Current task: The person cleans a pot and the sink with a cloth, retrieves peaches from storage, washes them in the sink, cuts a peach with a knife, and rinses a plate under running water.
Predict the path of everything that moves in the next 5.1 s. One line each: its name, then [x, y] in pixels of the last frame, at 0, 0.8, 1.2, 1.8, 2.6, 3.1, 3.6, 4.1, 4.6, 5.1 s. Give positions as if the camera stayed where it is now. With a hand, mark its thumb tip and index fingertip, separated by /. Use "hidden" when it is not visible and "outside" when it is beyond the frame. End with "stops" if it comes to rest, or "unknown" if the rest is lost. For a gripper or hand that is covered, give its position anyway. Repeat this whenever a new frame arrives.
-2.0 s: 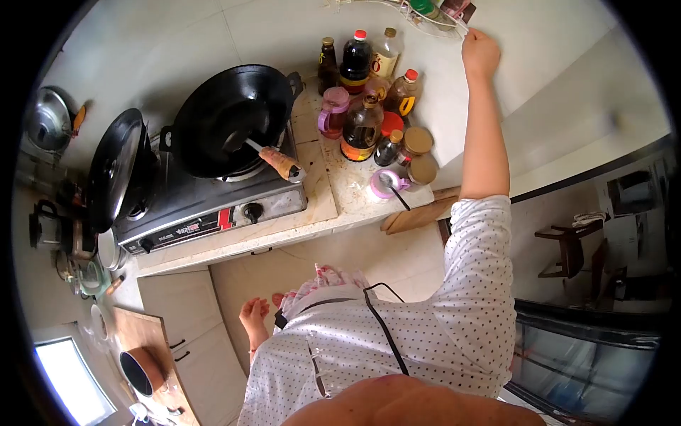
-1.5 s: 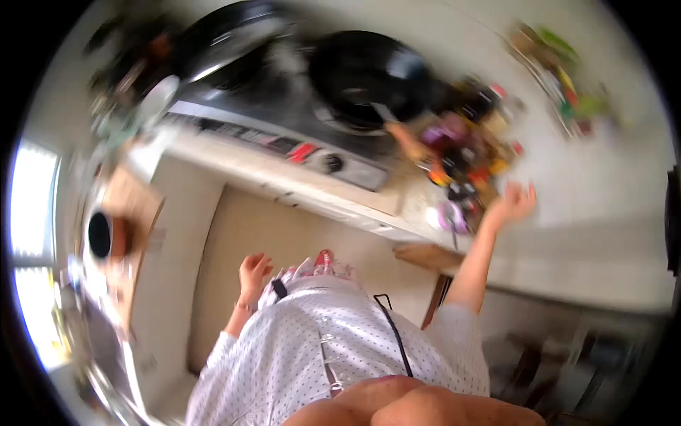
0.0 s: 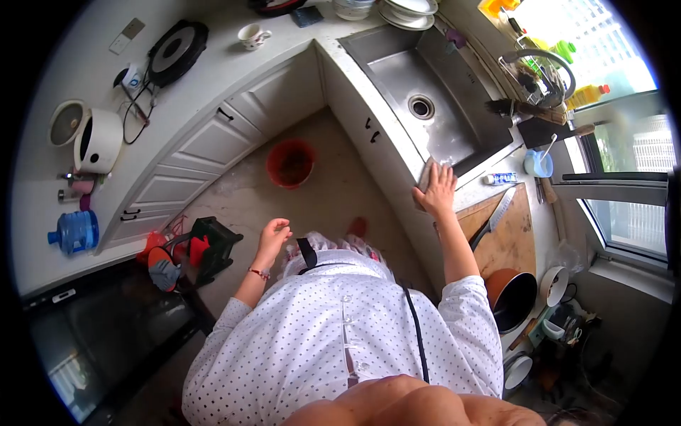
brownish-grey cleaning cloth: [426, 177] [394, 90] [366, 48] [464, 161] [504, 175] [530, 146] [514, 147] [516, 146] [523, 132] hidden
left hand: [286, 229]/[287, 223] [361, 130]/[366, 117] [337, 82]/[345, 66] [401, 129]/[418, 124] [420, 156]/[433, 152] [387, 154]/[397, 147] [373, 134]/[378, 126] [327, 146]/[329, 138] [297, 265]/[294, 260] [283, 357]/[283, 357]
right hand: [415, 190]/[436, 165] [373, 129]/[381, 106] [337, 80]/[339, 65] [435, 173]/[444, 165] [470, 187]/[475, 179] [505, 150]/[514, 149] [498, 160]/[508, 156] [501, 155]/[508, 155] [473, 127]/[482, 116] [283, 196]/[271, 185]

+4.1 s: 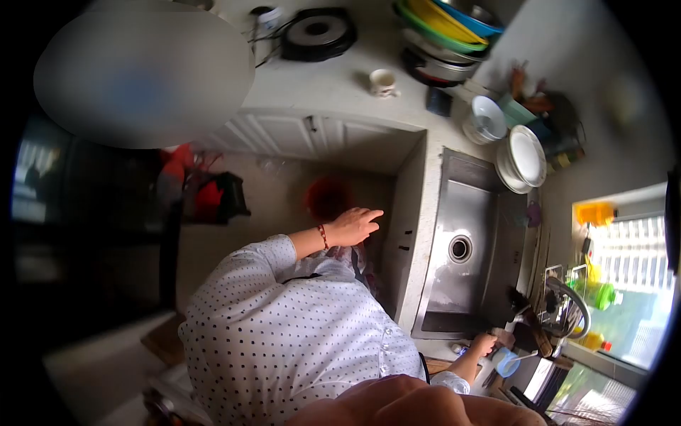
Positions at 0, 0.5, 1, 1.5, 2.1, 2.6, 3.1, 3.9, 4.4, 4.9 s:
brownish-grey cleaning cloth: [501, 338] [514, 334] hidden hidden hidden hidden hidden hidden hidden hidden
left hand: [366, 235]/[372, 230] [272, 294]/[272, 289] [207, 335]/[207, 335] [176, 342]/[171, 339] [152, 331]/[151, 330] [112, 311]/[109, 309] [93, 292]/[92, 291] [83, 309]/[81, 310] stops
right hand: [486, 332]/[492, 335] [484, 301]/[497, 298] [303, 238]/[302, 222] [253, 229]/[259, 220] [119, 265]/[119, 261] [122, 256]/[124, 252] [106, 230]/[108, 228] [75, 293]/[76, 294] [75, 318]/[74, 323] [83, 325]/[83, 331]

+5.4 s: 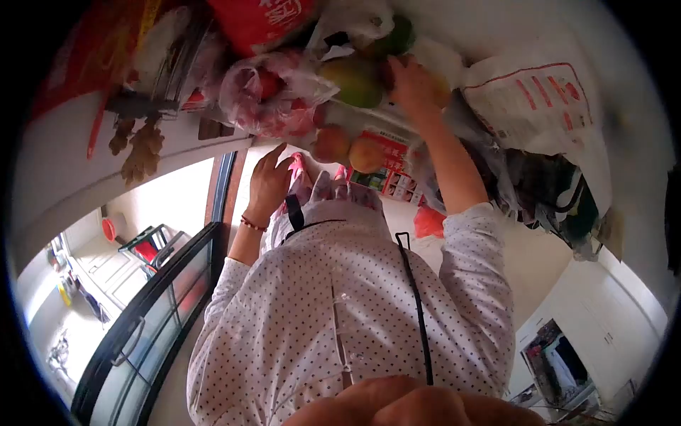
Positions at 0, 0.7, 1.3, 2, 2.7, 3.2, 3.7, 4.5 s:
yellow-green peach: [331, 144] [333, 141] [337, 137] [316, 154] [306, 161] [271, 186] [237, 214] [232, 202]
orange peach: [436, 89] [431, 89] [437, 87] [432, 91] [338, 178] [272, 217] [242, 239] [239, 225]
red and yellow peach: [367, 154] [367, 154] [367, 154] [367, 154] [364, 154] [362, 154] [348, 161] [261, 189]
left hand: [288, 174]/[292, 159] [327, 151]/[341, 136] [329, 150]/[346, 136] [323, 169]/[310, 139] [286, 163]/[318, 153] [287, 196]/[277, 189] [237, 220]/[242, 210] [219, 211]/[235, 196]
right hand: [392, 89]/[391, 59] [428, 102]/[438, 75] [426, 98]/[442, 75] [420, 103]/[436, 78] [336, 188]/[347, 156] [362, 167]/[362, 138] [367, 156]/[349, 142] [280, 166]/[251, 177]

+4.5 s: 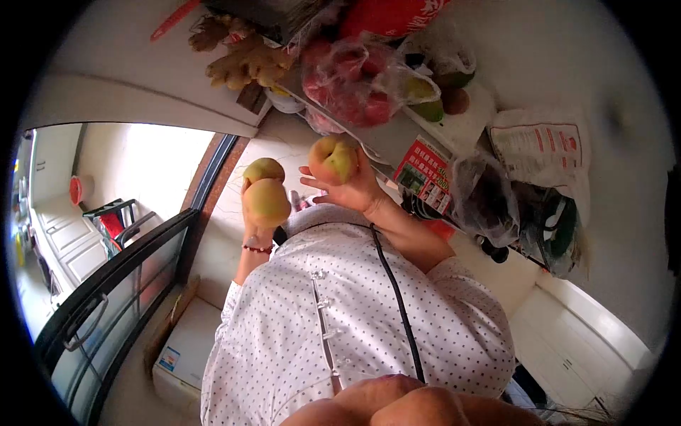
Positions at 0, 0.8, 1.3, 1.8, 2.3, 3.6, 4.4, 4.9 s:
yellow-green peach: [264, 175] [369, 139] [357, 143] [201, 217] [110, 259] [36, 193] hidden [29, 173]
orange peach: [266, 202] [404, 161] [393, 161] [242, 192] [124, 223] [33, 177] hidden [30, 163]
red and yellow peach: [333, 160] [445, 164] [436, 153] [252, 147] [110, 195] hidden hidden hidden
left hand: [248, 180]/[266, 170] [372, 140]/[362, 135] [349, 149]/[360, 141] [187, 232]/[205, 206] [111, 270]/[111, 252] [35, 199]/[38, 191] unknown
right hand: [361, 142]/[313, 148] [461, 170]/[434, 147] [452, 160]/[423, 139] [273, 127]/[240, 149] [110, 177]/[110, 197] unknown

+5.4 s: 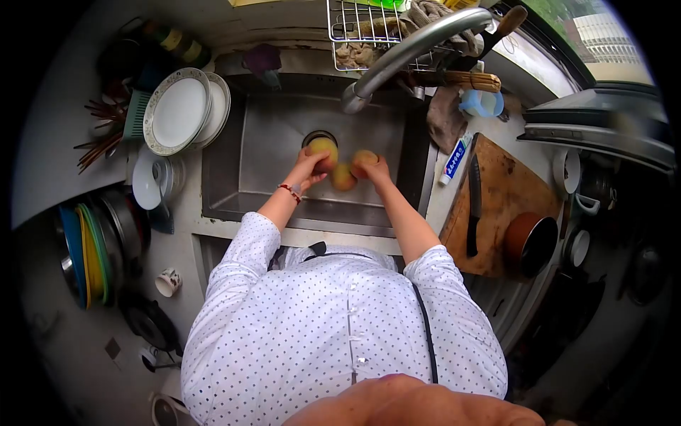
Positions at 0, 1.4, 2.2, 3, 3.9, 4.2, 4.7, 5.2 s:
yellow-green peach: [322, 153] [326, 139] [321, 144] [332, 133] [334, 142] [314, 171] [295, 178] [295, 178]
red and yellow peach: [364, 163] hidden hidden [381, 166] [372, 165] [370, 165] [314, 144] [327, 134]
left hand: [327, 153]/[318, 148] [327, 129]/[332, 131] [324, 122]/[324, 119] [328, 128]/[323, 120] [321, 127]/[329, 132] [318, 158]/[316, 165] [305, 160]/[301, 154] [314, 129]/[320, 131]
right hand: [356, 162]/[371, 153] [333, 129]/[334, 121] [327, 124]/[331, 129] [333, 114]/[332, 118] [366, 158]/[370, 142] [364, 182]/[374, 155] [322, 131]/[313, 144] [327, 128]/[333, 124]

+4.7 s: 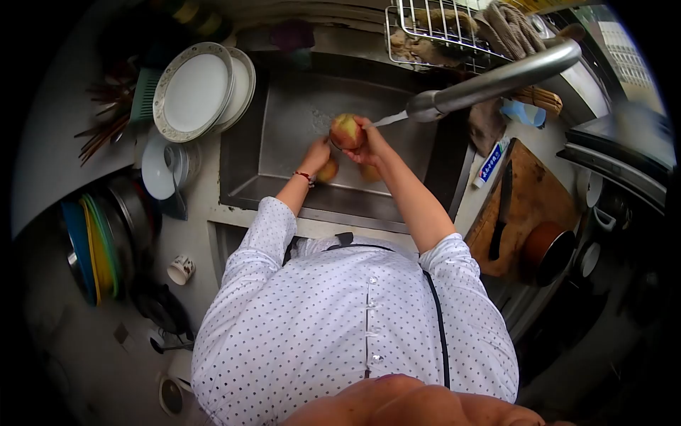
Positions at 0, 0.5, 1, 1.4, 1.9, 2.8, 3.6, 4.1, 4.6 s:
orange peach: [369, 170] [369, 170] [369, 170] [369, 170] [369, 170] [369, 148] [362, 130] [358, 125] [372, 119]
red and yellow peach: [347, 131] [364, 123] [359, 118] [364, 117] [355, 119] [311, 136] [303, 146] stops
left hand: [334, 146]/[329, 138] [348, 115]/[354, 118] [350, 111]/[357, 107] [353, 106]/[361, 103] [352, 111]/[352, 105] [309, 125]/[306, 125] [353, 120]/[360, 118] [340, 113]/[349, 111] [360, 112]/[363, 106]
right hand: [356, 118]/[344, 130] [364, 117]/[370, 112] [370, 110]/[369, 107] [372, 108]/[371, 103] [361, 111]/[360, 103] [364, 148]/[372, 133] [358, 127]/[366, 118] [356, 118]/[366, 109] [368, 111]/[373, 103]

